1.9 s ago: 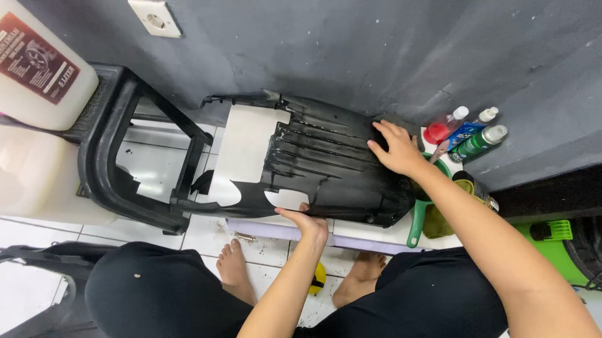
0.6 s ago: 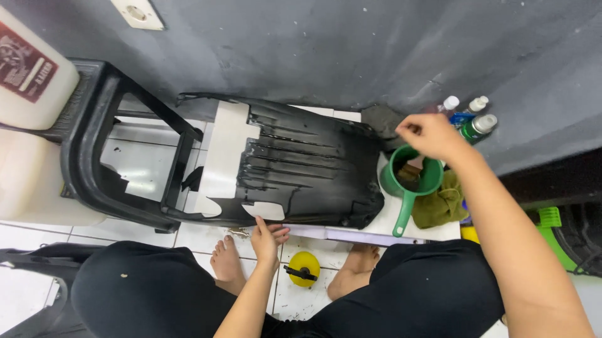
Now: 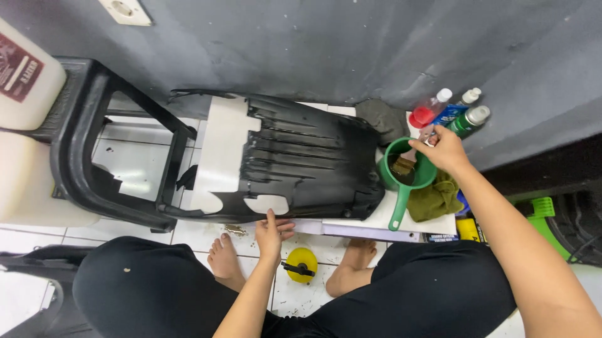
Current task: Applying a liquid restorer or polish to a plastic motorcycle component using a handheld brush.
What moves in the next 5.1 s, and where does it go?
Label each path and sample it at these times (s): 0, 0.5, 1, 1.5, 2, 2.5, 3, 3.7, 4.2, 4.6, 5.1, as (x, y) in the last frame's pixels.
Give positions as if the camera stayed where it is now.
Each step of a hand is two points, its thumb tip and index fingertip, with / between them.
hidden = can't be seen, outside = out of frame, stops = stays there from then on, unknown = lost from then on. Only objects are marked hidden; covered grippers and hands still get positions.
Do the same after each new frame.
paintbrush with pink handle: (413, 153) (415, 149) (415, 144) (422, 140) (422, 139) (420, 139) (416, 142) (336, 139) (314, 139) (305, 128) (282, 129)
left hand: (269, 210)/(274, 219) (272, 206)/(277, 218) (275, 207)/(280, 221) (273, 209)/(280, 221) (272, 208)/(279, 220) (273, 209)/(280, 220) (270, 209)/(278, 222) (255, 191)/(243, 202) (235, 171)/(239, 161) (239, 170)/(241, 165) (240, 170)/(241, 166)
right hand: (413, 144)/(424, 137) (407, 144)/(413, 146) (411, 136)/(416, 143) (418, 137)/(419, 140) (421, 135)/(423, 138) (419, 135)/(419, 136) (420, 139)/(420, 141) (336, 132)/(338, 137) (310, 136)/(315, 139) (305, 123)/(305, 126) (284, 118)/(284, 128)

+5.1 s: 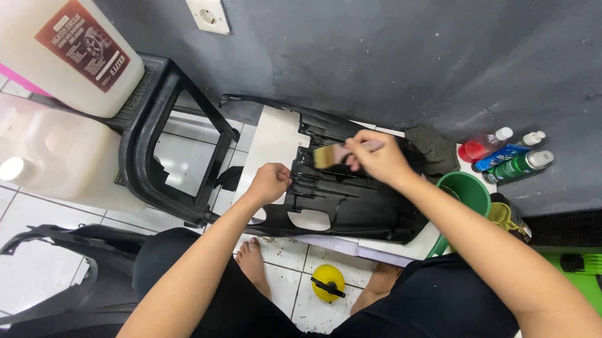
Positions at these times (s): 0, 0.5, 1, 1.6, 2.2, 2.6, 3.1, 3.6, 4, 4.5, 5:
black plastic motorcycle panel: (344, 183) (342, 180) (341, 178) (342, 175) (342, 172) (343, 175) (335, 172) stops
paintbrush with pink handle: (343, 152) (323, 170) (351, 165) (324, 180) (313, 195) (322, 179) (337, 188) (350, 187) (374, 181) (385, 180) (354, 200)
right hand: (349, 143)/(347, 153) (327, 165)/(329, 172) (348, 154)/(357, 160) (327, 173)/(334, 178) (311, 195)/(319, 195) (319, 176)/(326, 180) (338, 185)/(342, 188) (354, 190)/(353, 190) (380, 186)/(372, 183) (394, 185)/(385, 180) (360, 202)/(353, 203)

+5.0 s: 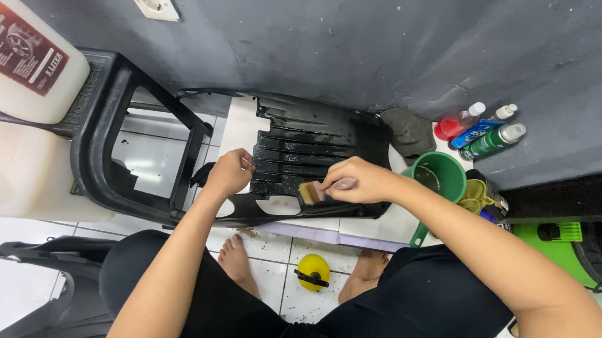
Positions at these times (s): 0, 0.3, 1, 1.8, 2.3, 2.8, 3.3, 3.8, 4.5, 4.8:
paintbrush with pink handle: (324, 190) (364, 171) (360, 180) (380, 153) (378, 138) (380, 136) (355, 142) (322, 146) (281, 152) (276, 165)
left hand: (250, 170)/(252, 165) (250, 170)/(252, 165) (250, 171)/(251, 165) (250, 171)/(251, 164) (250, 171)/(250, 165) (249, 172)/(249, 166) (249, 171)/(251, 165) (249, 171)/(250, 164) (241, 149)/(252, 163) (243, 149)/(252, 164)
right hand: (330, 191)/(323, 192) (363, 175)/(361, 176) (363, 182)/(356, 181) (385, 150)/(381, 150) (382, 133)/(378, 136) (382, 131)/(378, 134) (362, 138)/(358, 140) (328, 145)/(325, 146) (288, 149)/(284, 153) (281, 164)/(278, 169)

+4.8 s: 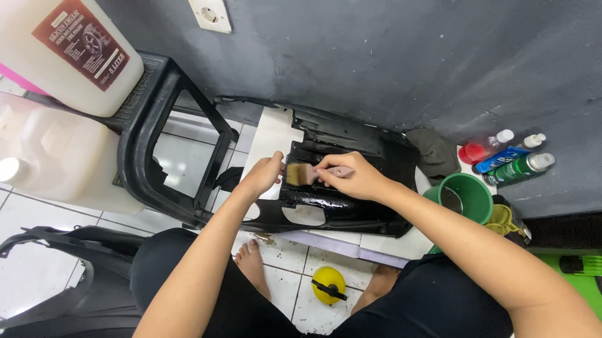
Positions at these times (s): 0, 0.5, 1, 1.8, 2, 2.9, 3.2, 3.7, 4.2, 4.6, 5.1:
paintbrush with pink handle: (314, 174) (319, 177) (327, 179) (338, 141) (375, 144) (421, 137) (367, 141) (396, 148) (392, 155) (385, 170) (378, 169)
left hand: (280, 156)/(285, 171) (285, 155)/(283, 167) (284, 160)/(281, 168) (289, 171)/(284, 166) stops
right hand: (319, 173)/(316, 178) (324, 180)/(321, 179) (330, 182)/(330, 182) (346, 136)/(341, 136) (383, 132)/(381, 138) (426, 126)/(421, 133) (373, 129)/(370, 137) (405, 138)/(400, 145) (396, 148)/(393, 152) (377, 160)/(383, 164) (369, 156)/(378, 164)

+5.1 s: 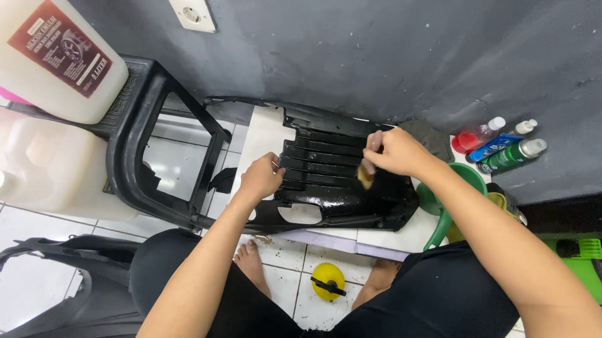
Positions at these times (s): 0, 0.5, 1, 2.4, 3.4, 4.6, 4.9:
paintbrush with pink handle: (370, 163) (369, 142) (344, 159) (379, 166) (337, 161) (315, 144) (327, 151)
right hand: (360, 151)/(370, 159) (367, 139)/(369, 144) (347, 158)/(343, 158) (386, 160)/(384, 165) (347, 157)/(342, 161) (325, 143)/(316, 141) (337, 150)/(331, 151)

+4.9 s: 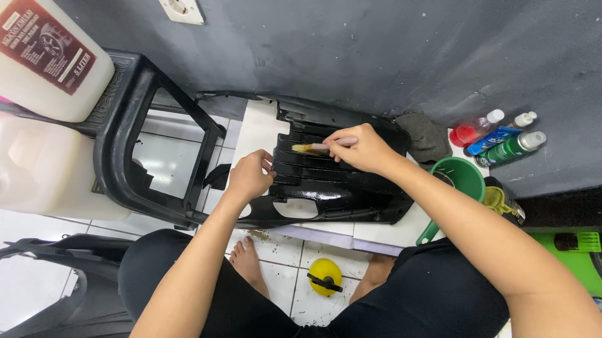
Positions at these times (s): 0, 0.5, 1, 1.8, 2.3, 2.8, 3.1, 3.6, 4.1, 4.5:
paintbrush with pink handle: (321, 146) (376, 148) (330, 128) (358, 138) (394, 124) (320, 120) (344, 125) (321, 124) (378, 129) (391, 117)
right hand: (332, 145)/(325, 146) (384, 143)/(380, 149) (344, 123)/(334, 125) (367, 135)/(362, 139) (407, 116)/(400, 123) (330, 119)/(322, 117) (353, 121)/(349, 124) (329, 120)/(323, 122) (385, 125)/(381, 128) (403, 113)/(395, 114)

